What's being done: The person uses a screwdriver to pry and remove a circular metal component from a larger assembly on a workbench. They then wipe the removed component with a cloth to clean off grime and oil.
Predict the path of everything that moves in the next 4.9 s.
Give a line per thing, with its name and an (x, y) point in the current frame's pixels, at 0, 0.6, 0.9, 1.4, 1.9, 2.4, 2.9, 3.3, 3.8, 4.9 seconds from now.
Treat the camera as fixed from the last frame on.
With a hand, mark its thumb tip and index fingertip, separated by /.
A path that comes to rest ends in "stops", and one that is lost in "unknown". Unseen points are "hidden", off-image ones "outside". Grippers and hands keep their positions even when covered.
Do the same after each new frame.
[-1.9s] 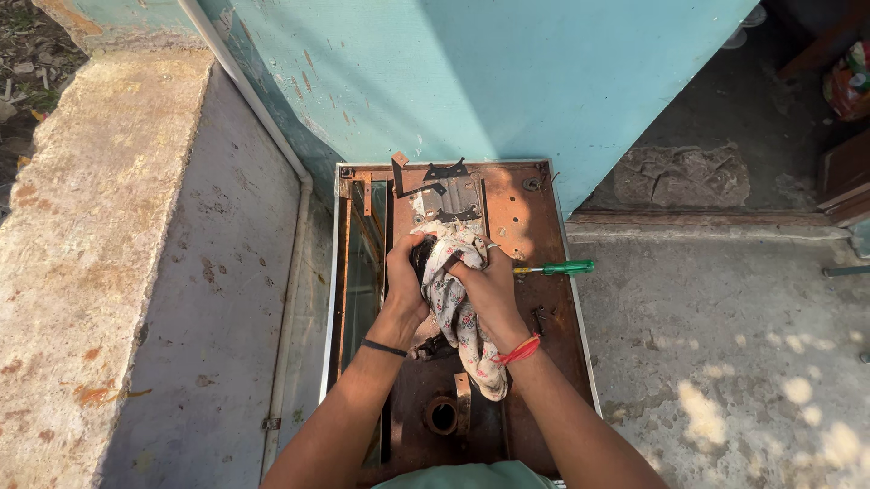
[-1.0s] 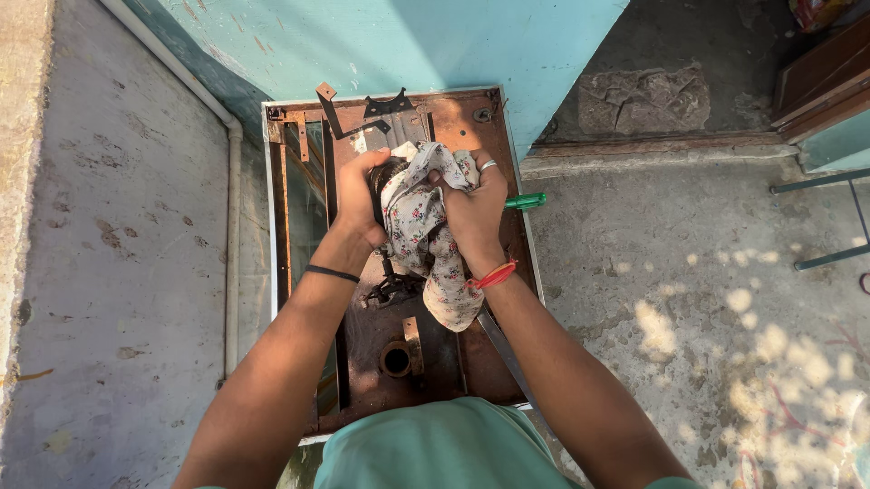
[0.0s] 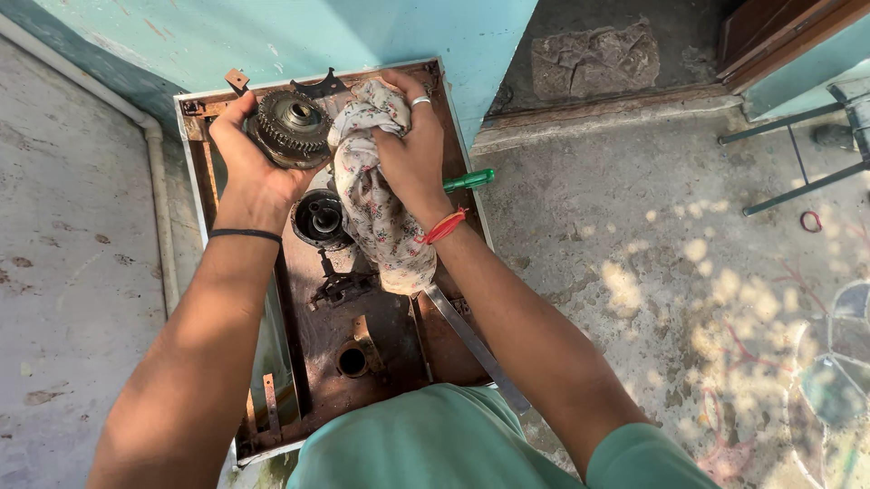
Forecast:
dark round metal gear: (291, 128) (350, 106) (401, 95) (453, 112) (466, 123) (458, 128) (433, 117) (431, 118) (407, 127) (378, 116)
white floral cloth: (374, 183) (398, 185) (420, 185) (471, 180) (468, 202) (454, 216) (438, 218) (444, 201) (433, 211) (414, 170)
left hand: (248, 93)/(286, 83) (319, 74)/(343, 77) (374, 55)/(403, 63) (434, 73)/(456, 78) (452, 84)/(471, 93) (442, 86)/(461, 98) (408, 85)/(435, 89) (409, 84)/(436, 91) (382, 97)/(406, 101) (368, 100)/(388, 103)
right hand: (380, 127)/(386, 76) (410, 120)/(423, 97) (446, 105)/(454, 73) (517, 125)/(527, 98) (507, 160)/(514, 135) (489, 166)/(494, 137) (467, 150)/(475, 115) (463, 127)/(477, 96) (461, 157)/(458, 141) (415, 150)/(403, 114)

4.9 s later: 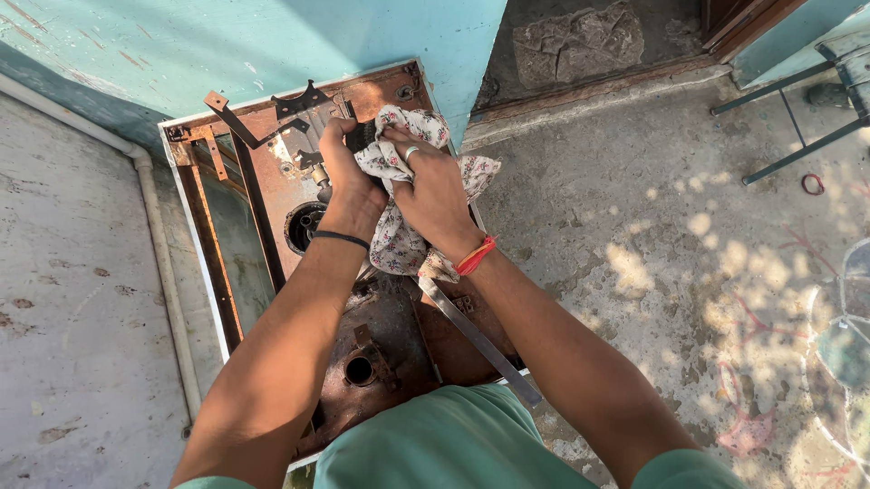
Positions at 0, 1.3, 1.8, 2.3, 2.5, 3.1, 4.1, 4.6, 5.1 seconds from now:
dark round metal gear: (362, 137) (280, 223) (282, 220) (279, 230) (292, 237) (300, 239) (298, 235) (298, 201) (314, 198)
white floral cloth: (402, 190) (347, 226) (353, 247) (351, 252) (346, 229) (336, 231) (404, 265) (399, 230) (381, 239)
left hand: (350, 123)/(371, 124) (235, 199)/(269, 184) (236, 203)/(273, 188) (235, 208)/(265, 192) (252, 213)/(278, 196) (281, 213)/(297, 196) (246, 227)/(303, 203) (255, 195)/(309, 174) (266, 189)/(299, 171)
right hand: (401, 170)/(386, 136) (346, 223)/(313, 179) (362, 239)/(332, 201) (352, 241)/(331, 216) (339, 214)/(320, 187) (326, 211)/(308, 203) (408, 242)/(428, 231) (429, 191)/(434, 166) (355, 223)/(355, 208)

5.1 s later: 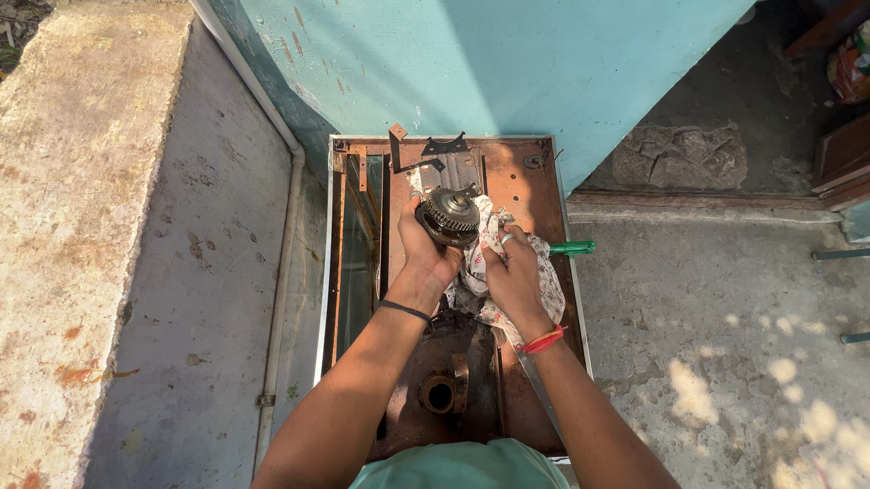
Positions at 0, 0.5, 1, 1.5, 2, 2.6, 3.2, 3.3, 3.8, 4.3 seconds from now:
dark round metal gear: (449, 216) (452, 229) (457, 228) (458, 225) (464, 226) (469, 222) (433, 228) (430, 230) (399, 239) (401, 227)
white floral cloth: (500, 265) (519, 271) (507, 275) (522, 276) (526, 256) (511, 275) (512, 285) (510, 283) (522, 149) (474, 168)
left hand: (414, 198)/(444, 191) (422, 208)/(450, 207) (427, 213)/(456, 208) (423, 215)/(453, 206) (430, 215)/(462, 206) (445, 213)/(455, 205) (397, 217)/(435, 200) (394, 221)/(432, 205) (362, 232)/(401, 216) (368, 221)/(406, 204)
right hand: (484, 246)/(485, 233) (484, 270)/(476, 258) (485, 265)/(478, 258) (569, 238)/(548, 234) (506, 290)/(509, 276) (480, 294)/(468, 271) (503, 284)/(546, 264) (487, 291)/(532, 263) (531, 143)/(551, 117) (507, 266)/(508, 259)

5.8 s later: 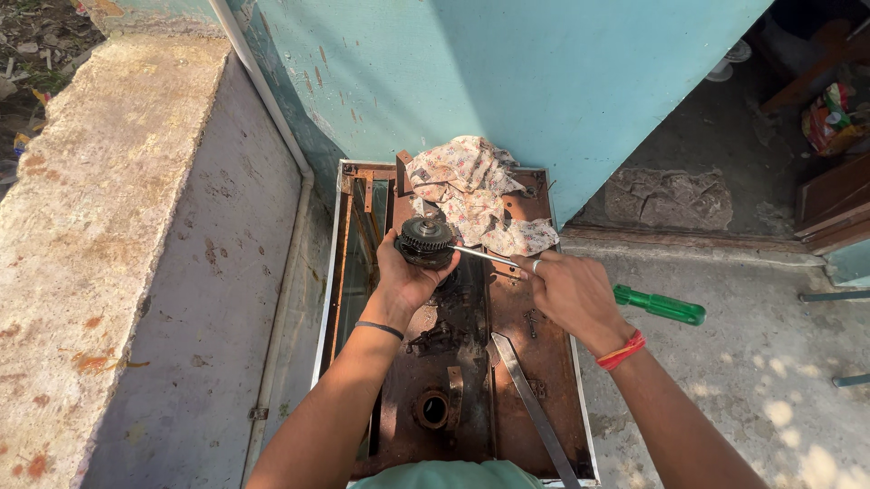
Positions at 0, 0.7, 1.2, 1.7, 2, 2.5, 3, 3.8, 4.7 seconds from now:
dark round metal gear: (426, 242) (436, 253) (441, 255) (441, 249) (440, 252) (430, 244) (435, 247) (447, 256) (444, 256)
green-handled screwdriver: (578, 283) (580, 289) (573, 287) (569, 292) (558, 307) (558, 317) (564, 310) (544, 309) (549, 320)
left hand: (396, 232)/(436, 223) (412, 245)/(448, 240) (421, 250)/(454, 246) (409, 237)/(452, 239) (410, 235)/(442, 239) (401, 230)/(441, 226) (405, 229)/(447, 228) (419, 238)/(458, 239) (417, 238)/(452, 239)
right hand: (537, 273)/(520, 264) (553, 291)/(527, 273) (557, 292)/(528, 273) (544, 300)/(517, 274) (527, 305)/(506, 279) (526, 312)/(518, 292) (536, 309)/(525, 291) (512, 308)/(503, 291) (523, 319)/(516, 299)

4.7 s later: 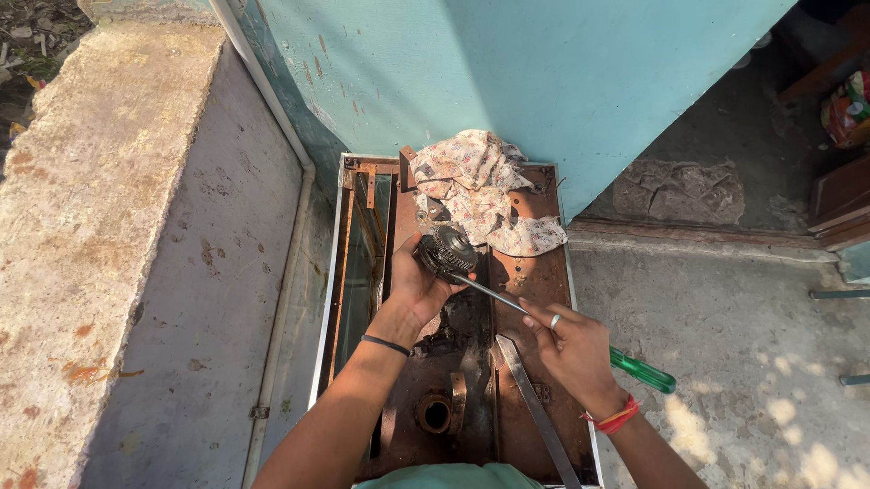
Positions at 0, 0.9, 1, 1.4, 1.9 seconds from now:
dark round metal gear: (447, 253) (446, 256) (437, 260) (420, 264) (424, 250)
green-handled screwdriver: (557, 327) (320, 238) (279, 243) (258, 260) (321, 256)
left hand: (419, 235)/(455, 236) (412, 243)/(452, 240) (407, 245)/(448, 243) (390, 250)/(429, 245) (374, 251)/(412, 240)
right hand: (528, 319)/(520, 299) (322, 242)/(323, 236) (271, 243)/(275, 239) (251, 257)/(258, 260) (326, 260)/(330, 263)

